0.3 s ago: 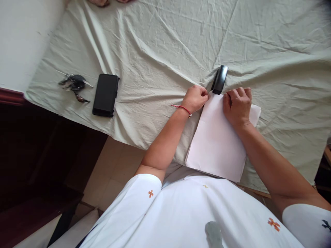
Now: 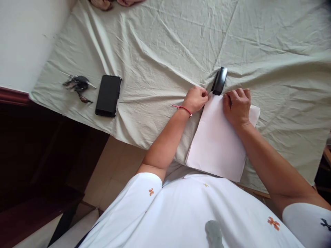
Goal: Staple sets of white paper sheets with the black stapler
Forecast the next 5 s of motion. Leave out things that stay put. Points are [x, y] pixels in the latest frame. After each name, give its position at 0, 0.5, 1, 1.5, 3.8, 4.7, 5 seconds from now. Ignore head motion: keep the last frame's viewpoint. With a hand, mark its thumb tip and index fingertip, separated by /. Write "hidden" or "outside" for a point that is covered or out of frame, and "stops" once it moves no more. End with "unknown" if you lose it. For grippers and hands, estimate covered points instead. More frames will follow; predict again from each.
stack of white paper sheets: [220, 138] [230, 146] [222, 140] [217, 139] [227, 141] [222, 142] [222, 142]
left hand: [209, 97]/[208, 102] [209, 103]/[209, 107] [213, 134]/[212, 132] [198, 141]/[195, 138] [192, 129]/[192, 122] [183, 123]/[181, 118] [185, 124]/[182, 118]
right hand: [225, 96]/[223, 99] [229, 106]/[229, 107] [236, 102]/[235, 101] [252, 122]/[259, 114] unknown

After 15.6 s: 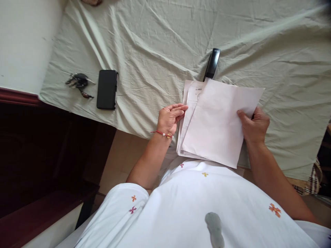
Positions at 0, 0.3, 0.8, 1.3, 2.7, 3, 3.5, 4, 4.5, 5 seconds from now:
left hand: [185, 112]/[183, 105] [186, 110]/[183, 105] [185, 111]/[183, 106] [185, 112]/[182, 106] [184, 111]/[188, 105] [187, 116]/[202, 116] stops
right hand: [238, 112]/[241, 111] [239, 112]/[241, 111] [239, 112]/[242, 112] [239, 112]/[242, 113] [231, 113]/[237, 113] [235, 113]/[248, 97] [210, 125]/[203, 124] stops

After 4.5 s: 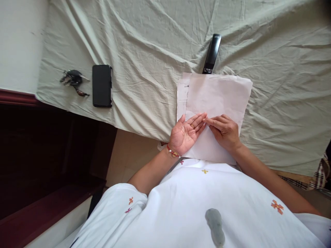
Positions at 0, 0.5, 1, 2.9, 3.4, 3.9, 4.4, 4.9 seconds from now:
left hand: [185, 113]/[202, 113] [185, 114]/[201, 111] [187, 113]/[202, 113] [182, 104]/[177, 98] [184, 100]/[182, 94] [183, 95]/[183, 91] [192, 83]/[189, 88] [189, 79]/[189, 86]
right hand: [209, 123]/[201, 121] [209, 122]/[201, 120] [209, 123]/[200, 119] [237, 116]/[238, 119] [241, 116]/[241, 115] [245, 113]/[245, 111] [243, 113]/[245, 122] [241, 113]/[243, 123]

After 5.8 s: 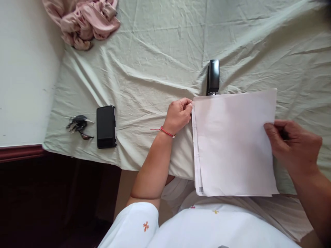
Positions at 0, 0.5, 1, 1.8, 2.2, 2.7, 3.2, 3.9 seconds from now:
left hand: [193, 104]/[194, 109] [191, 104]/[194, 108] [191, 104]/[195, 107] [196, 106]/[195, 108] [196, 105]/[193, 108] [203, 106]/[196, 108] stops
right hand: [265, 126]/[265, 124] [256, 128]/[258, 131] [256, 127]/[257, 130] [255, 127]/[258, 132] [257, 127]/[259, 131] [269, 113]/[281, 95] [259, 107]/[257, 104] unknown

